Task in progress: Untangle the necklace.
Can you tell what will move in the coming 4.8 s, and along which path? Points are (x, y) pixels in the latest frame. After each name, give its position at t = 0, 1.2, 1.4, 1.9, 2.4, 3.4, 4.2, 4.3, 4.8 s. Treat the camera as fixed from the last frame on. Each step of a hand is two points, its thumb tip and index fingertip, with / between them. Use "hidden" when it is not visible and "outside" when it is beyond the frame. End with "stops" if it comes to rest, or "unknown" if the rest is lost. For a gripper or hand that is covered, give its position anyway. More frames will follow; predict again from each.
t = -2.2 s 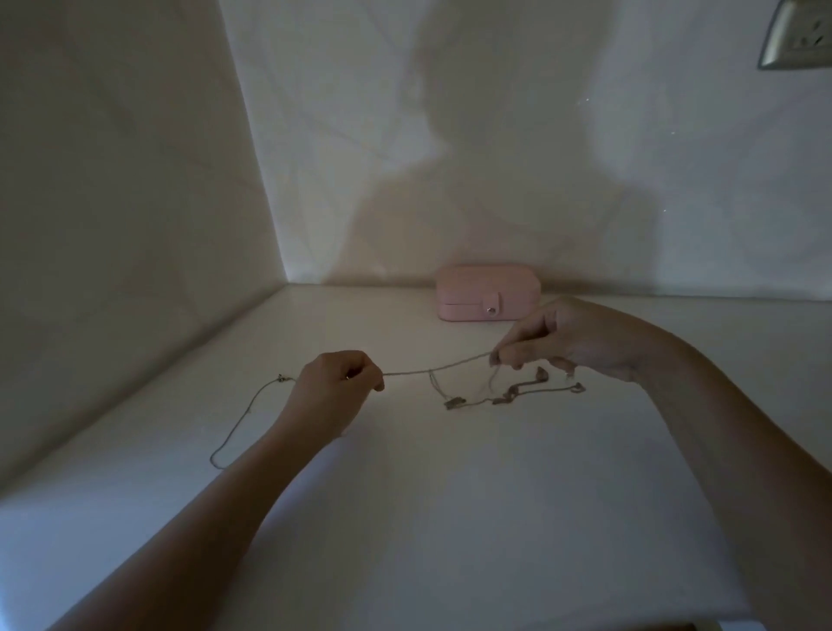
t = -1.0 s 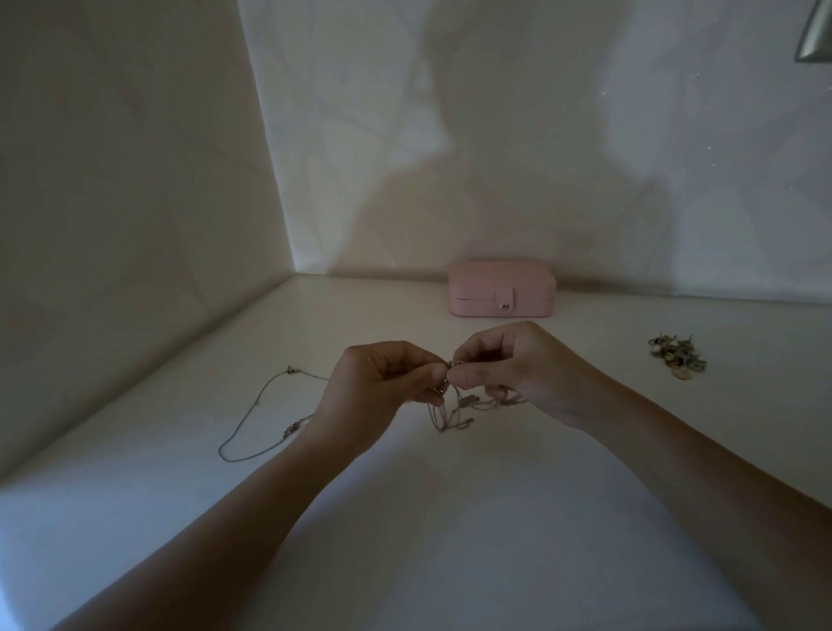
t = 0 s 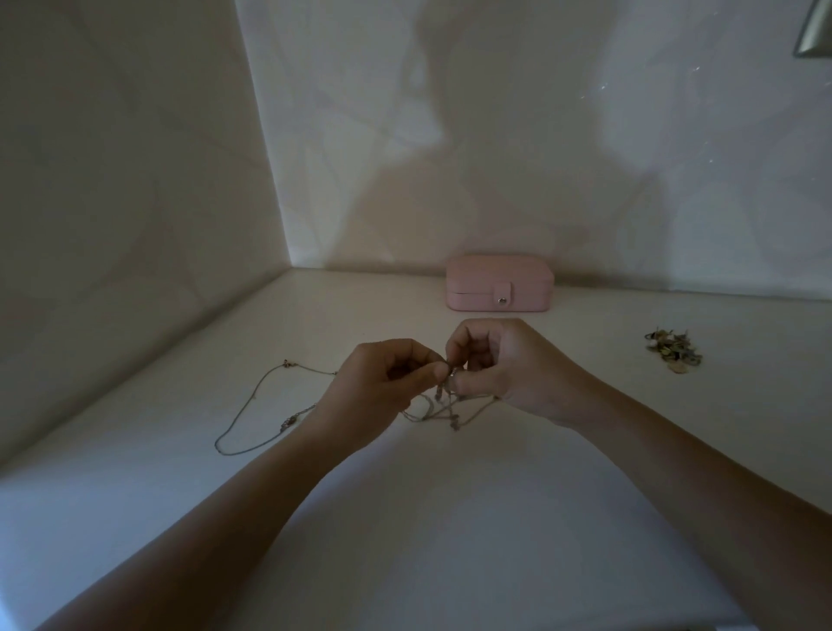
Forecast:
tangled chain necklace with bar pendant: (447, 393) (448, 382) (439, 392) (447, 391) (453, 378) (436, 363) (427, 371) (426, 373) (428, 345)
chain necklace with heart pendant: hidden (440, 375) hidden hidden hidden (420, 354) (425, 366) (421, 372) (444, 325)
left hand: (444, 369)/(446, 377) (440, 359)/(443, 378) (444, 361)/(444, 390) (443, 361)/(449, 388) (448, 365)/(450, 382) (429, 338)/(427, 348) (441, 383)/(447, 312) (448, 391)/(443, 307) (433, 368)/(460, 323)
right hand: (445, 389)/(450, 371) (464, 366)/(465, 384) (450, 381)/(443, 377) (440, 378)/(445, 377) (447, 351)/(471, 349) (452, 340)/(455, 350) (430, 375)/(431, 385) (430, 389)/(424, 386) (473, 311)/(471, 320)

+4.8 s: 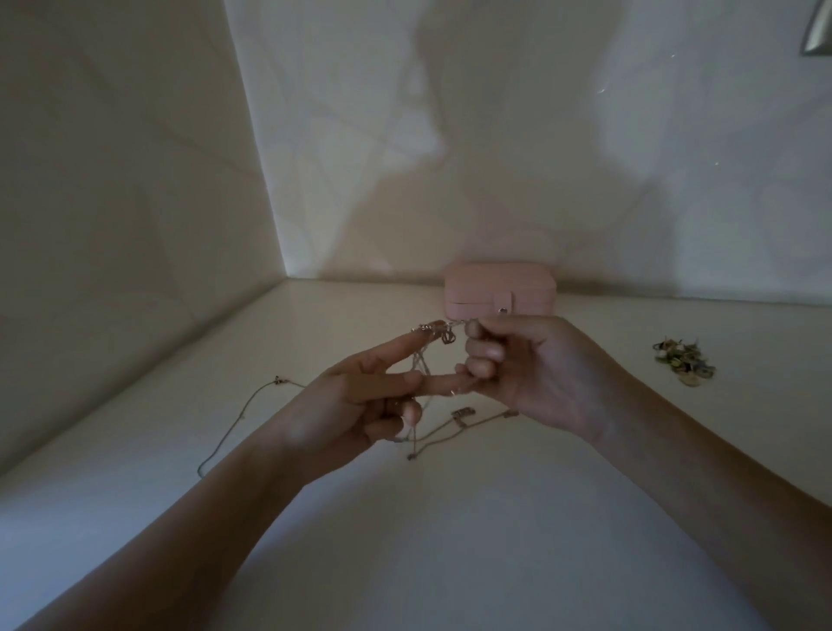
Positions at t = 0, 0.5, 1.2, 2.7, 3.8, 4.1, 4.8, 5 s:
tangled chain necklace with bar pendant: (424, 362) (456, 395) (497, 362) (786, 340) (647, 400) (579, 419) (494, 419) (508, 397)
chain necklace with heart pendant: (439, 341) (445, 389) (414, 364) (383, 330) (386, 464) stops
left hand: (429, 386)/(458, 337) (410, 406)/(476, 387) (361, 360)/(357, 369) (388, 181)/(419, 205) (534, 388)/(518, 363) (533, 356)/(531, 381) (463, 343)/(485, 354) (446, 338)/(464, 348)
right hand: (472, 324)/(470, 334) (475, 353)/(464, 372) (542, 287)/(539, 289) (724, 226)/(695, 242) (554, 300)/(535, 319) (569, 366)/(558, 347) (540, 404)/(535, 435) (582, 384)/(571, 404)

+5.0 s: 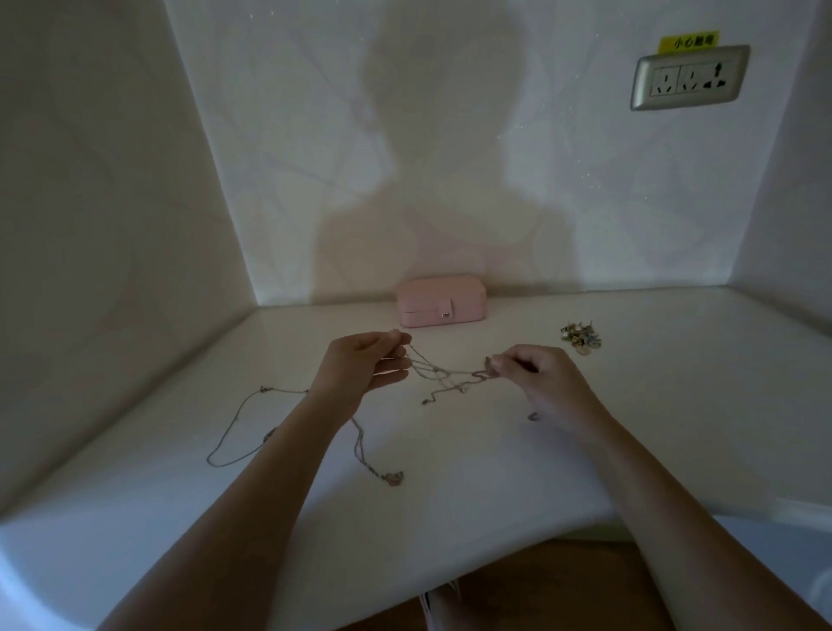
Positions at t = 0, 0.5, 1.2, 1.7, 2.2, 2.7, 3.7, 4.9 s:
tangled chain necklace with bar pendant: (443, 373) (435, 369) (445, 393) (427, 387) (410, 384) (393, 416) (399, 374) (399, 361)
left hand: (395, 336)/(409, 342) (387, 328)/(406, 325) (407, 341)/(414, 352) (381, 328)/(393, 313) (389, 338)/(428, 296) (385, 337)/(417, 287) (322, 286)/(382, 313) (404, 345)/(387, 301)
right hand: (493, 357)/(486, 372) (531, 329)/(515, 328) (560, 344)/(540, 341) (538, 365)/(518, 362) (414, 378)/(403, 387) (395, 358)/(375, 375) (392, 357)/(397, 373) (398, 344)/(395, 342)

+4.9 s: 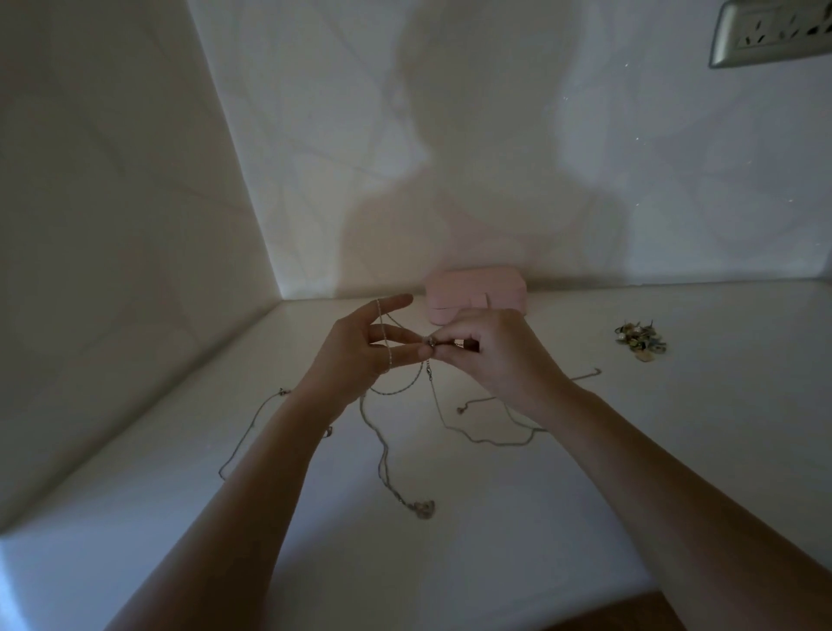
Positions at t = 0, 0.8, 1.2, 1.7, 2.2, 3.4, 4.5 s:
left hand: (435, 352)/(416, 298) (424, 340)/(427, 304) (424, 345)/(433, 310) (429, 344)/(422, 298) (438, 333)/(432, 344) (439, 318)/(439, 347) (416, 317)/(418, 337)
right hand: (428, 349)/(424, 346) (435, 330)/(425, 321) (432, 335)/(427, 335) (433, 333)/(432, 334) (430, 330)/(430, 337) (437, 332)/(431, 338) (444, 327)/(447, 327)

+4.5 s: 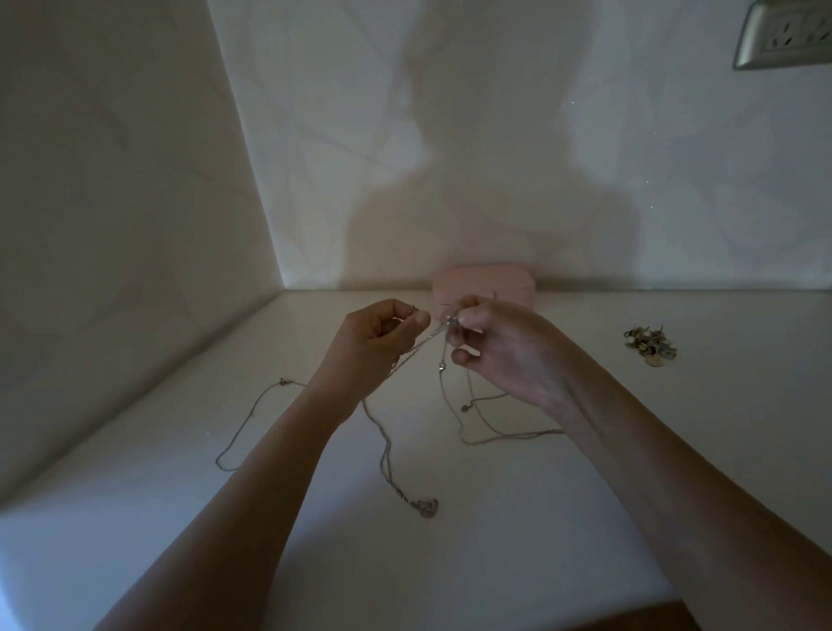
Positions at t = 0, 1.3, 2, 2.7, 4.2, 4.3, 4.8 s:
tangled chain necklace with bar pendant: (443, 349) (447, 341) (462, 330) (472, 395) (444, 331) (413, 348) (424, 334)
left hand: (424, 311)/(426, 330) (438, 318)/(438, 326) (398, 304)/(403, 320) (461, 332)/(472, 316) (283, 235)/(383, 263) (266, 231)/(366, 265) (255, 242)/(317, 267)
right hand: (455, 320)/(458, 321) (466, 297)/(475, 310) (472, 296)/(474, 303) (439, 319)/(403, 320) (462, 299)/(463, 318) (446, 309)/(444, 322) (455, 339)/(441, 343)

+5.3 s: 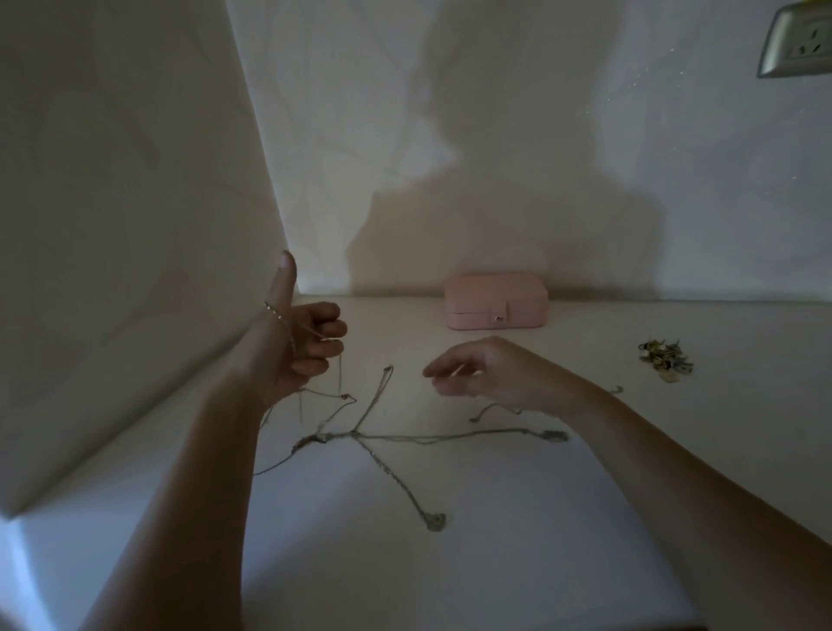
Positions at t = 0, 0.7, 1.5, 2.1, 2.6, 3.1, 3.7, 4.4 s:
tangled chain necklace with bar pendant: (358, 435) (457, 356) (528, 416) (526, 491) (543, 477) (532, 450) (529, 448) (524, 452)
left hand: (280, 251)/(325, 319) (368, 292)/(437, 313) (406, 349)/(445, 343) (425, 414)/(435, 406) (536, 469)/(546, 452) (528, 415)/(522, 426) (553, 428)/(551, 428) (532, 437)/(519, 426)
right hand: (437, 387)/(426, 377) (467, 307)/(451, 328) (574, 424)/(566, 416) (576, 492)/(569, 493) (545, 447)/(528, 429) (564, 410)/(548, 426) (549, 407)/(545, 409) (528, 435)/(522, 414)

